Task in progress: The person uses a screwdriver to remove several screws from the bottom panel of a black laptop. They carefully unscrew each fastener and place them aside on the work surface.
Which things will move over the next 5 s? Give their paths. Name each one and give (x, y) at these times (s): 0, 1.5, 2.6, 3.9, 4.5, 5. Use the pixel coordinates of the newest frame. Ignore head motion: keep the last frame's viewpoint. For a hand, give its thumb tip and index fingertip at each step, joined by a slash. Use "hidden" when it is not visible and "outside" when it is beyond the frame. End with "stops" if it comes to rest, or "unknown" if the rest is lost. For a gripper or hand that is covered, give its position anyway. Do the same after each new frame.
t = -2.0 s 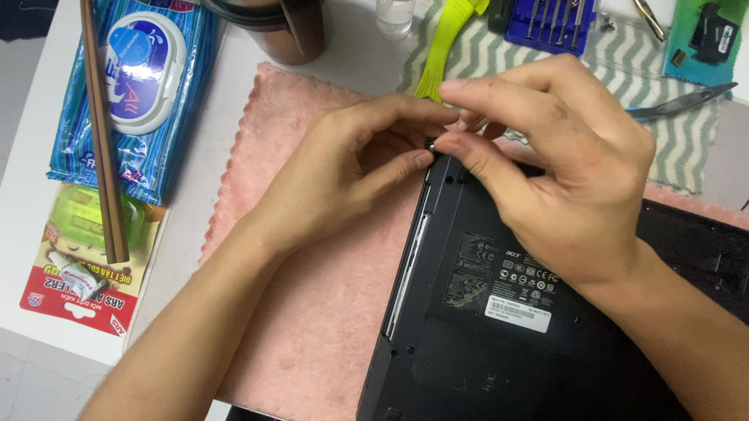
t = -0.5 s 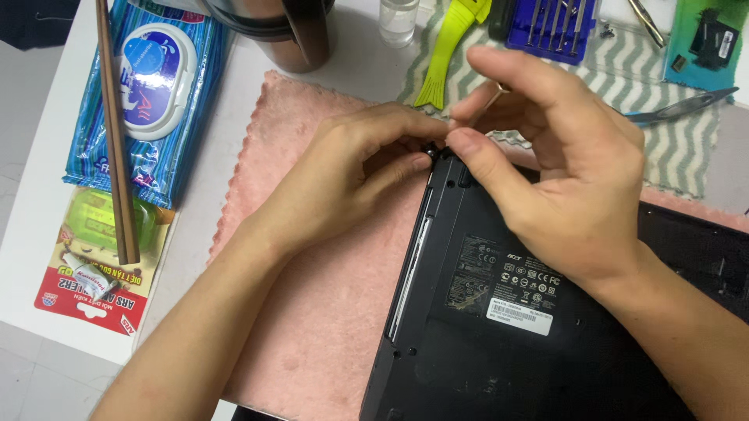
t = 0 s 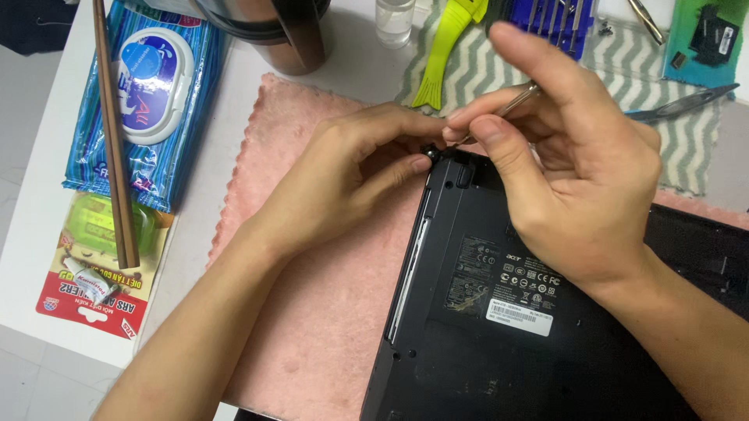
small silver precision screwdriver: (497, 115) (502, 122) (558, 108) (513, 118) (486, 121) (478, 124)
small dark magnet with screws stuck to it: (431, 152) (424, 129) (435, 150) (432, 141) (430, 148) (417, 134)
left hand: (434, 163)/(456, 133) (426, 145)/(441, 87) (430, 157)/(453, 110) (432, 148)/(448, 94) (431, 155)/(446, 104) (420, 147)/(436, 102)
right hand: (474, 117)/(499, 37) (477, 116)/(506, 74) (551, 92)/(609, 21) (500, 107)/(536, 48) (457, 125)/(471, 69) (452, 124)/(461, 77)

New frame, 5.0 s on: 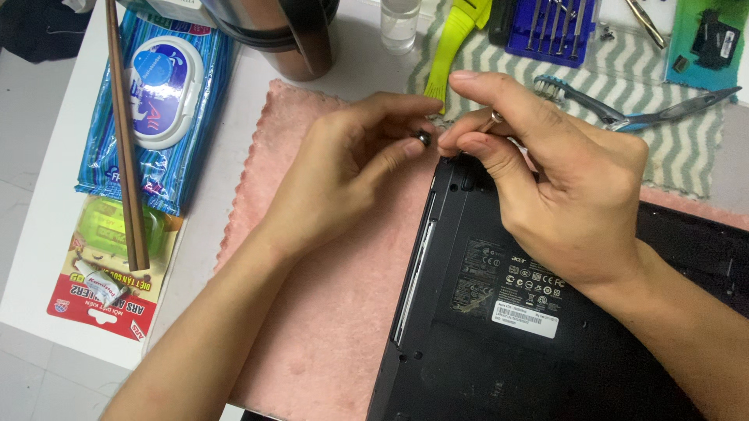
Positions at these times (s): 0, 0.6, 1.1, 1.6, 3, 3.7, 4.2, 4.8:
small silver precision screwdriver: (483, 127) (481, 132) (535, 112) (597, 90) (482, 126) (483, 126) (477, 131) (469, 124)
small dark magnet with screws stuck to it: (423, 138) (422, 142) (432, 156) (441, 155) (415, 131) (416, 138) (426, 157) (423, 160)
left hand: (426, 151)/(442, 106) (422, 150)/(438, 117) (430, 165)/(451, 122) (441, 167)/(459, 120) (419, 137)/(431, 119) (425, 146)/(433, 129) (438, 168)/(448, 142) (433, 171)/(442, 154)
right hand: (458, 128)/(466, 82) (447, 136)/(467, 90) (448, 130)/(470, 92) (604, 72)/outside (471, 124)/(496, 107) (467, 120)/(491, 104) (455, 135)/(475, 112) (478, 123)/(476, 71)

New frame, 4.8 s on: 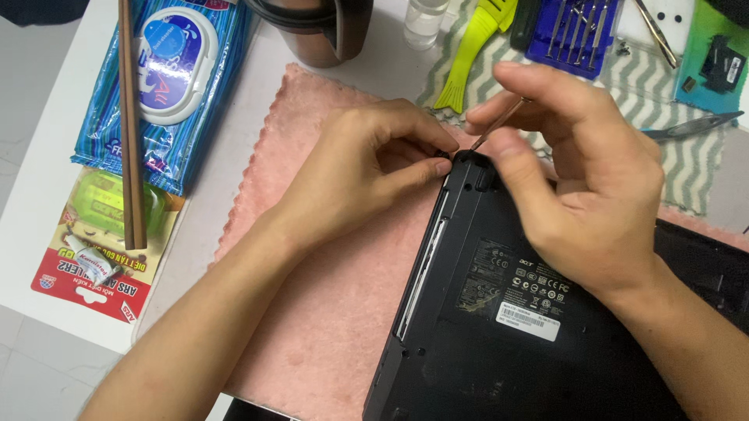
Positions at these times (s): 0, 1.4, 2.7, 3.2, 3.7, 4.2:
small silver precision screwdriver: (496, 122) (562, 110) (540, 153) (519, 173) (507, 171) (518, 172)
small dark magnet with screws stuck to it: (442, 156) (464, 144) hidden (438, 130) (445, 135) (452, 154)
left hand: (452, 167)/(462, 151) (461, 158)/(474, 121) (444, 130)/(458, 114) (450, 147)/(457, 110) (456, 148)/(460, 115) (462, 172)/(472, 141)
right hand: (505, 122)/(510, 69) (560, 105)/(613, 41) (504, 153)/(559, 132) (472, 178)/(521, 153) (465, 177)/(513, 159) (473, 172)/(505, 172)

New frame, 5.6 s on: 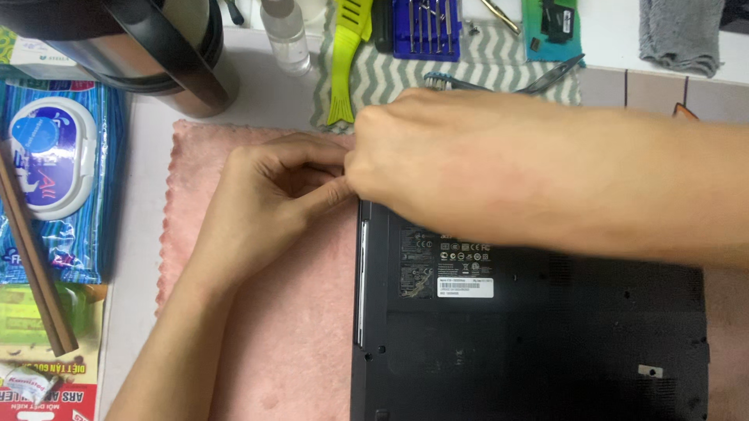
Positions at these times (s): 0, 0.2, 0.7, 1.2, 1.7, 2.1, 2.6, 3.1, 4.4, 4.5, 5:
small silver precision screwdriver: hidden hidden hidden hidden hidden hidden hidden (511, 198) (381, 169) stops
small dark magnet with screws stuck to it: hidden (344, 169) (339, 170) (334, 175) (336, 175) (332, 176) (339, 178) (355, 187) stops
left hand: (361, 182)/(367, 166) (361, 178)/(367, 163) (352, 181)/(363, 157) (351, 190)/(357, 161) (351, 188)/(356, 164) (352, 189)/(359, 166) (352, 194)/(361, 166) (367, 206)/(370, 176) (362, 201)/(367, 179) (364, 200)/(368, 183) (369, 202)/(369, 176)
right hand: (438, 163)/(439, 188) (404, 169)/(409, 172) (377, 223)/(395, 152) (412, 170)/(404, 178) (390, 167)/(389, 164) (386, 182)/(375, 174) (400, 180)/(400, 174) (485, 207)/(477, 200) (378, 182)/(352, 155) (377, 183)/(343, 147) (363, 176)/(341, 131)

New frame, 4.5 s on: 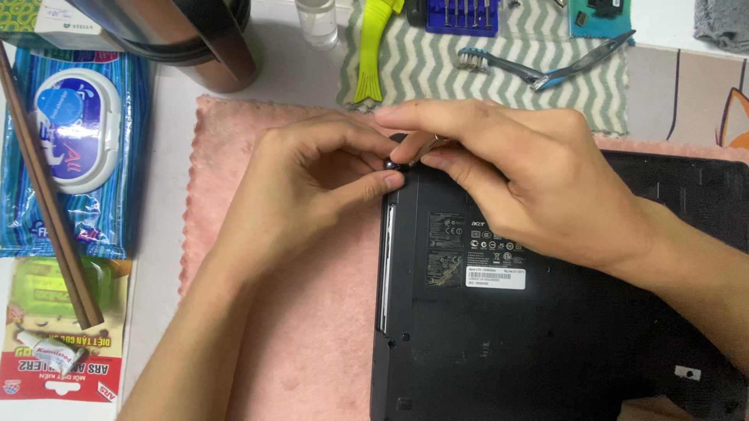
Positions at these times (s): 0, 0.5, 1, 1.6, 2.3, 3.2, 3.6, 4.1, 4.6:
small silver precision screwdriver: (427, 145) (431, 140) hidden hidden (427, 145) (456, 121) (474, 106) (554, 79) (747, 169)
small dark magnet with screws stuck to it: (393, 165) (397, 164) (401, 163) (403, 161) (401, 163) (408, 152) (406, 149) (386, 139) (346, 145)
left hand: (406, 178)/(411, 160) (411, 180)/(412, 153) (411, 181)/(413, 153) (409, 181)/(412, 145) (408, 180)/(411, 145) (404, 170)/(411, 141) (398, 168)/(406, 133) (382, 159)/(386, 129) (346, 160)/(345, 129)
right hand: (422, 160)/(391, 118) (408, 152)/(392, 100) (417, 143)/(401, 109) (423, 139)/(407, 103) (419, 149)/(408, 100) (445, 119)/(452, 56) (462, 120)/(481, 37) (538, 90)/outside (723, 169)/outside

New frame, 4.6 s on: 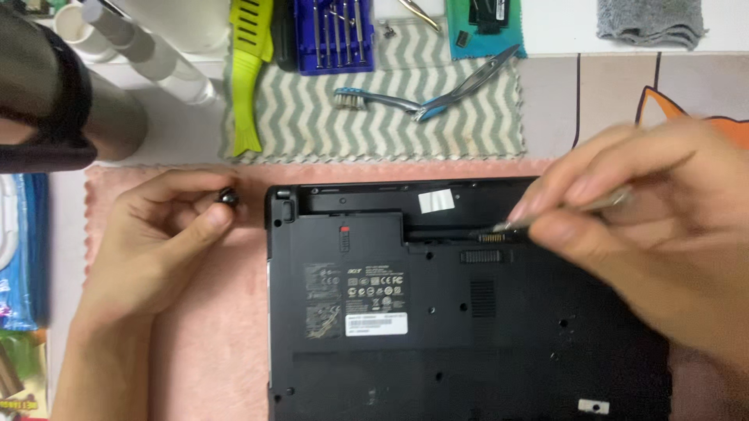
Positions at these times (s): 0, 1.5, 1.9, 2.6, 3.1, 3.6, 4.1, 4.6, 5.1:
small silver precision screwdriver: (562, 213) hidden hidden hidden hidden hidden hidden hidden (457, 254)
small dark magnet with screws stuck to it: (227, 198) (233, 200) (232, 202) (222, 216) (344, 259) (400, 260) (397, 273) (400, 268) (406, 267)
left hand: (226, 213)/(227, 180) (237, 224)/(235, 193) (233, 223)/(234, 193) (233, 235)/(217, 204) (357, 273)/(343, 242) (411, 285)/(408, 254) (411, 297)/(405, 272) (414, 304)/(409, 273) (415, 302)/(423, 266)
right hand: (547, 211)/(596, 182) (485, 262)/(480, 265) (418, 292)/(481, 267) (414, 265)/(488, 256) (427, 269)/(479, 260) (444, 255)/(476, 232) (427, 267)/(475, 254) (432, 262)/(433, 271) (451, 275)/(427, 239)

